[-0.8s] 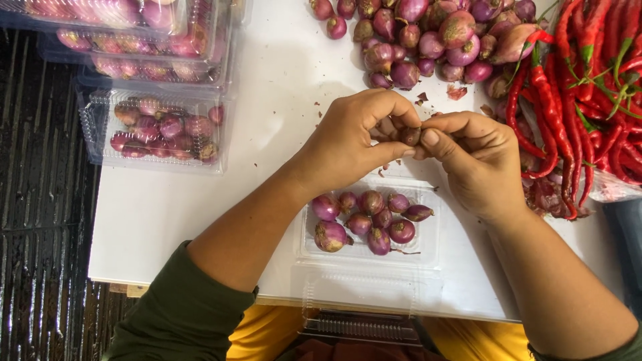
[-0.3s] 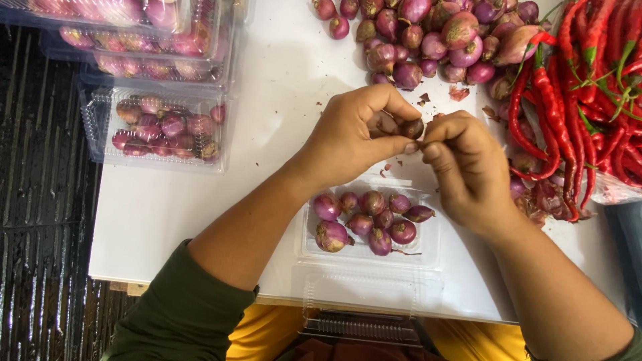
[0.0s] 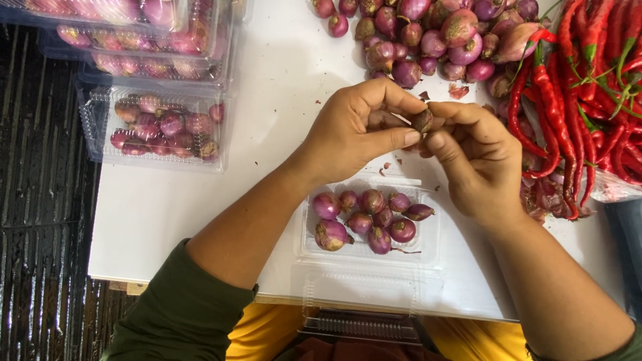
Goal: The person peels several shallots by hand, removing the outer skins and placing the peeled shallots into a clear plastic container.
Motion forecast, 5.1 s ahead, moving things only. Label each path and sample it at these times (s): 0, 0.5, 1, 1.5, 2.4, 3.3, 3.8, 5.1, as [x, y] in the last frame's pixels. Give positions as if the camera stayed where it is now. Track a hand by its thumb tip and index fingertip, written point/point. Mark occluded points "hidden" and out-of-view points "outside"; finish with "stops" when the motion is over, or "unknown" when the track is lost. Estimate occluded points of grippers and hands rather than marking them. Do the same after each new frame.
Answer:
small brownish-purple shallot: [421, 120] [415, 131] [415, 134] [419, 128] [422, 139] [429, 131] stops
left hand: [418, 138]/[422, 110] [409, 132]/[413, 121] [409, 134]/[412, 127] [415, 134]/[421, 118] [407, 137]/[400, 142] [431, 140]/[440, 110] [421, 140]/[430, 119] [423, 143]/[434, 123]
right hand: [431, 138]/[435, 108] [418, 146]/[426, 124] [416, 147]/[422, 129] [418, 144]/[428, 127] [417, 152]/[430, 131] [433, 137]/[434, 124] [435, 138]/[437, 122] [433, 140]/[435, 128]

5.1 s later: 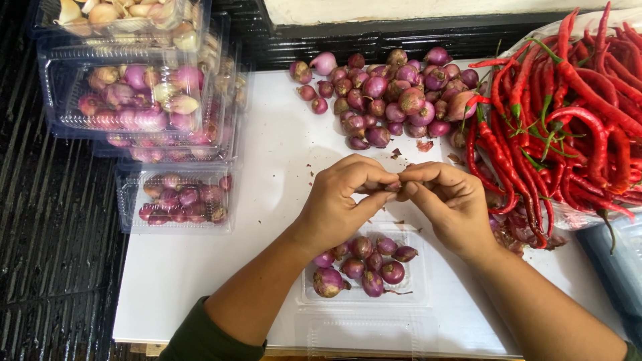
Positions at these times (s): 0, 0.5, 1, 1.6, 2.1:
right hand: [402, 188]/[403, 179] [403, 186]/[403, 173] [410, 179]/[412, 171] [388, 204]/[402, 189] [407, 180]/[405, 176]

